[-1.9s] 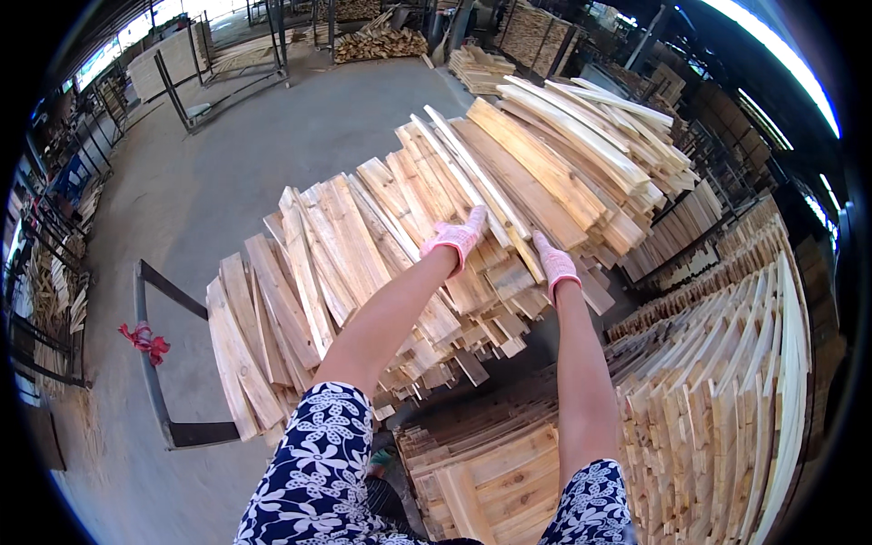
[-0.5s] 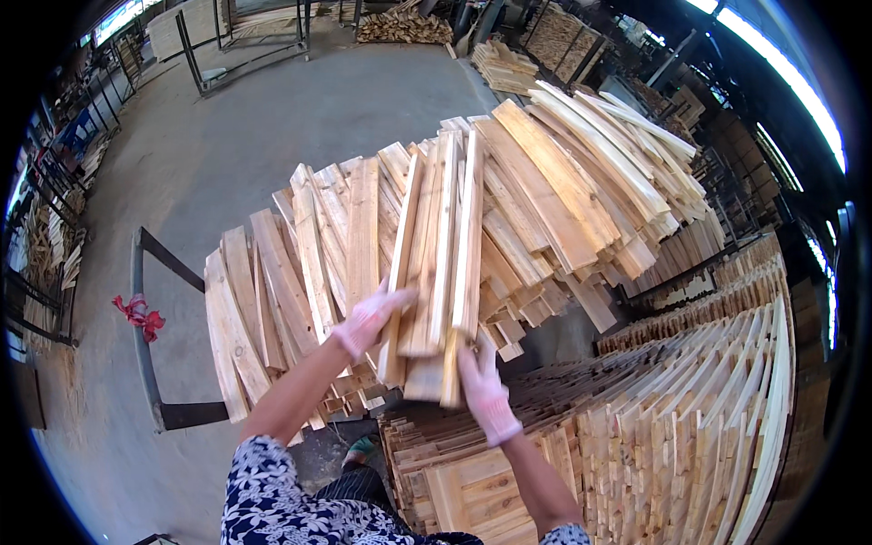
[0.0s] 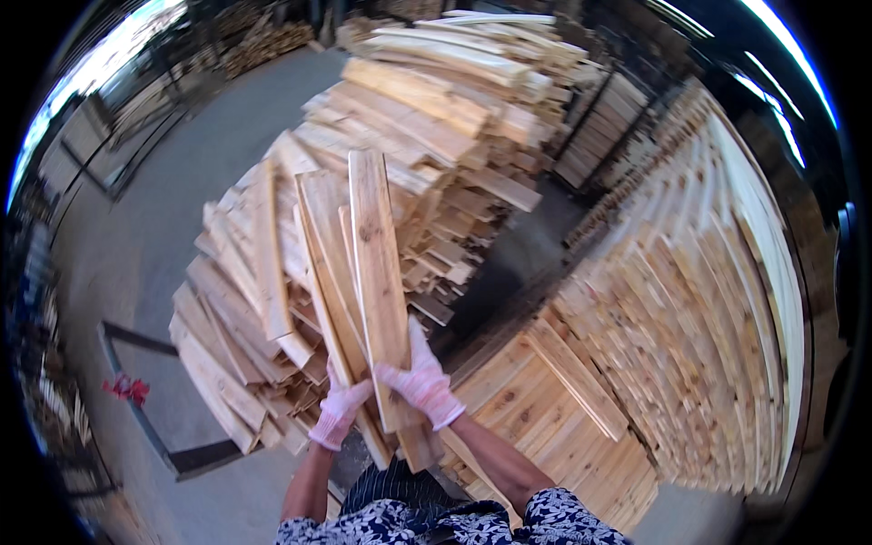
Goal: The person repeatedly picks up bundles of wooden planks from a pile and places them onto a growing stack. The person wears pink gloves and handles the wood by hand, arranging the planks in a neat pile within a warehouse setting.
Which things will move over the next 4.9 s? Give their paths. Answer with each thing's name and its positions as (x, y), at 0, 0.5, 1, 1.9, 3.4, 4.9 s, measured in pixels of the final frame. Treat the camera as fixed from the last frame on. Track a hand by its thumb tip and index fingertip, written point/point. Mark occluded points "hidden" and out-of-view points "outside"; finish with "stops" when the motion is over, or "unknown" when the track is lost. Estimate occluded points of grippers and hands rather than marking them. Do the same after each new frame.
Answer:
bundle of wooden planks: (365, 300) (513, 406) (500, 417) (506, 371) (554, 458) outside
left hand: (375, 384)/(341, 354) (512, 466)/(506, 425) (503, 469)/(504, 428) (521, 467)/(543, 435) (486, 428)/(460, 381) outside
right hand: (378, 367)/(413, 319) (534, 470)/(565, 460) (543, 469)/(569, 455) outside/(625, 537) (564, 503)/(591, 473) (628, 479)/(629, 455)

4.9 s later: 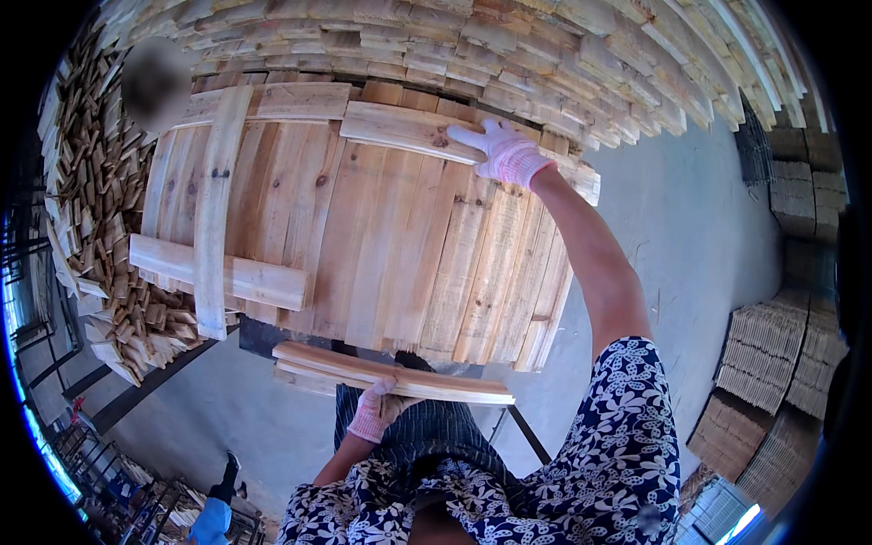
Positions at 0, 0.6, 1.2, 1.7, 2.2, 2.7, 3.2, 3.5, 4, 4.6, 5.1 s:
bundle of wooden planks: (392, 375) (394, 382) (386, 395) (391, 299) (421, 314) stops
bundle of wooden planks: (58, 245) (58, 245) (58, 245) (58, 245) (58, 245) (53, 246) (66, 220) (61, 235) (79, 276) (78, 310) (138, 260)
left hand: (392, 378)/(403, 364) (393, 382)/(402, 371) (398, 395)/(416, 375) (405, 361)/(398, 338) (209, 362)/(211, 348) (87, 266)/(84, 281) (86, 224)/(93, 240) (85, 245)/(93, 269) (106, 299)/(118, 292) (106, 331)/(123, 317) (152, 275)/(174, 250)
right hand: (486, 166)/(455, 129) (579, 201)/(602, 184) (484, 352)/(484, 302) (481, 328)/(462, 299) (470, 309)/(455, 281) (93, 203)/(103, 182) (74, 184)/(102, 160) (74, 211)/(100, 194) (95, 262)/(109, 247) (96, 302)/(112, 268) (180, 288)/(209, 236)

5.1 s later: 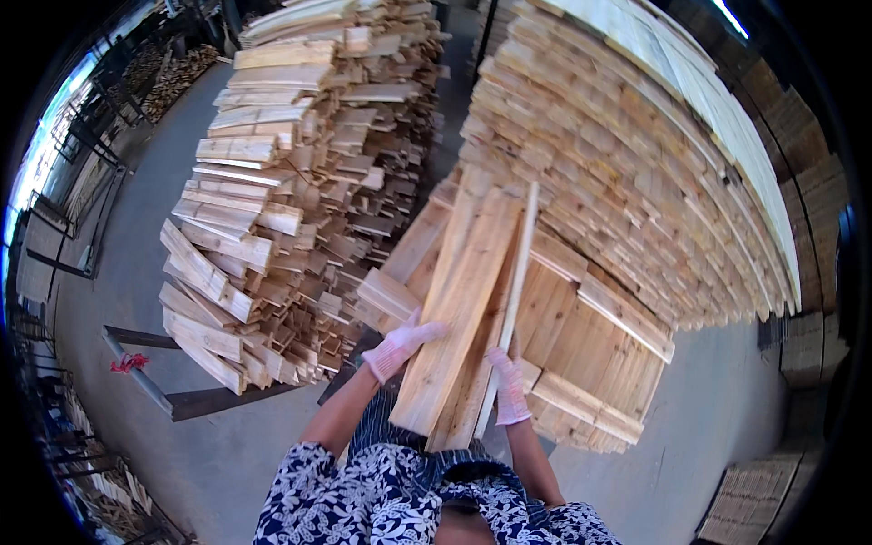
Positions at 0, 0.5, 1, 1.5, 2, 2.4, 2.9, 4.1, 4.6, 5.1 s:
bundle of wooden planks: (470, 313) (561, 335) (499, 289) (442, 247) (427, 245) (439, 262) (446, 265) (451, 258) (447, 260) (446, 264)
left hand: (443, 327)/(429, 311) (525, 340)/(502, 326) (417, 277)/(403, 260) (417, 283)/(404, 266) (409, 256)/(406, 254) (438, 223)/(432, 229) (454, 207)/(458, 214) (447, 199)/(433, 189) (417, 236)/(394, 224) (418, 235)/(395, 226)
right hand: (491, 351)/(504, 323) (563, 375)/(588, 370) (479, 342)/(511, 326) (459, 274)/(483, 266) (432, 243)/(465, 233) (551, 348)/(582, 335) (473, 292)/(501, 284) (463, 278)/(486, 264) (554, 348)/(588, 330) (535, 375)/(576, 360)

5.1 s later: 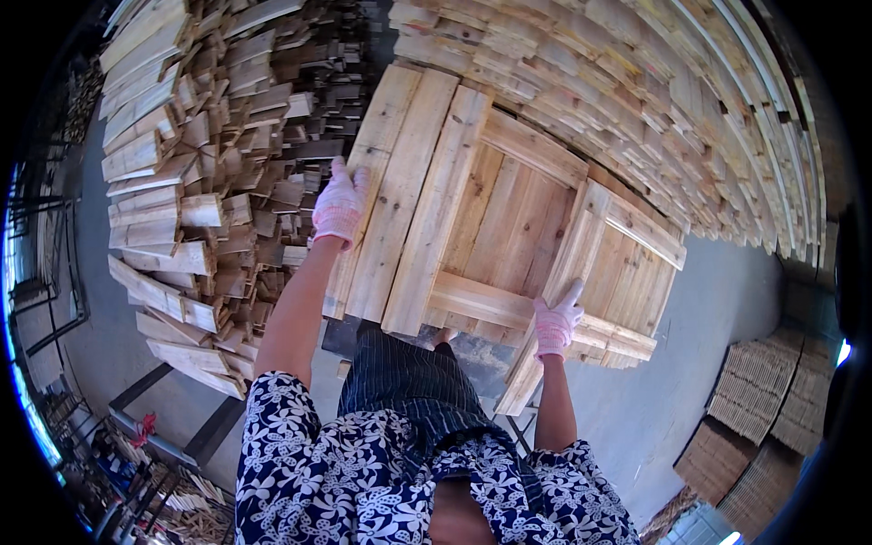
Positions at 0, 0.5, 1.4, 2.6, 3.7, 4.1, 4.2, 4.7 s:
bundle of wooden planks: (406, 204) (441, 227) (382, 202) stops
bundle of wooden planks: hidden hidden (150, 262) (151, 274) (182, 306) (178, 313) (187, 317) (163, 318)
left hand: (363, 171)/(333, 164) (379, 169)/(342, 155) (332, 183)/(311, 160) (175, 291)/(173, 308) (208, 332)/(220, 324) (203, 342)/(216, 335) (201, 346)/(219, 332) (181, 347)/(187, 325)
right hand: (537, 304)/(582, 283) (456, 242)/(503, 216) (470, 151)/(483, 129) (178, 235)/(198, 210) (233, 287)/(246, 279) (230, 296)/(245, 298) (229, 290)/(244, 297) (214, 323)/(219, 289)

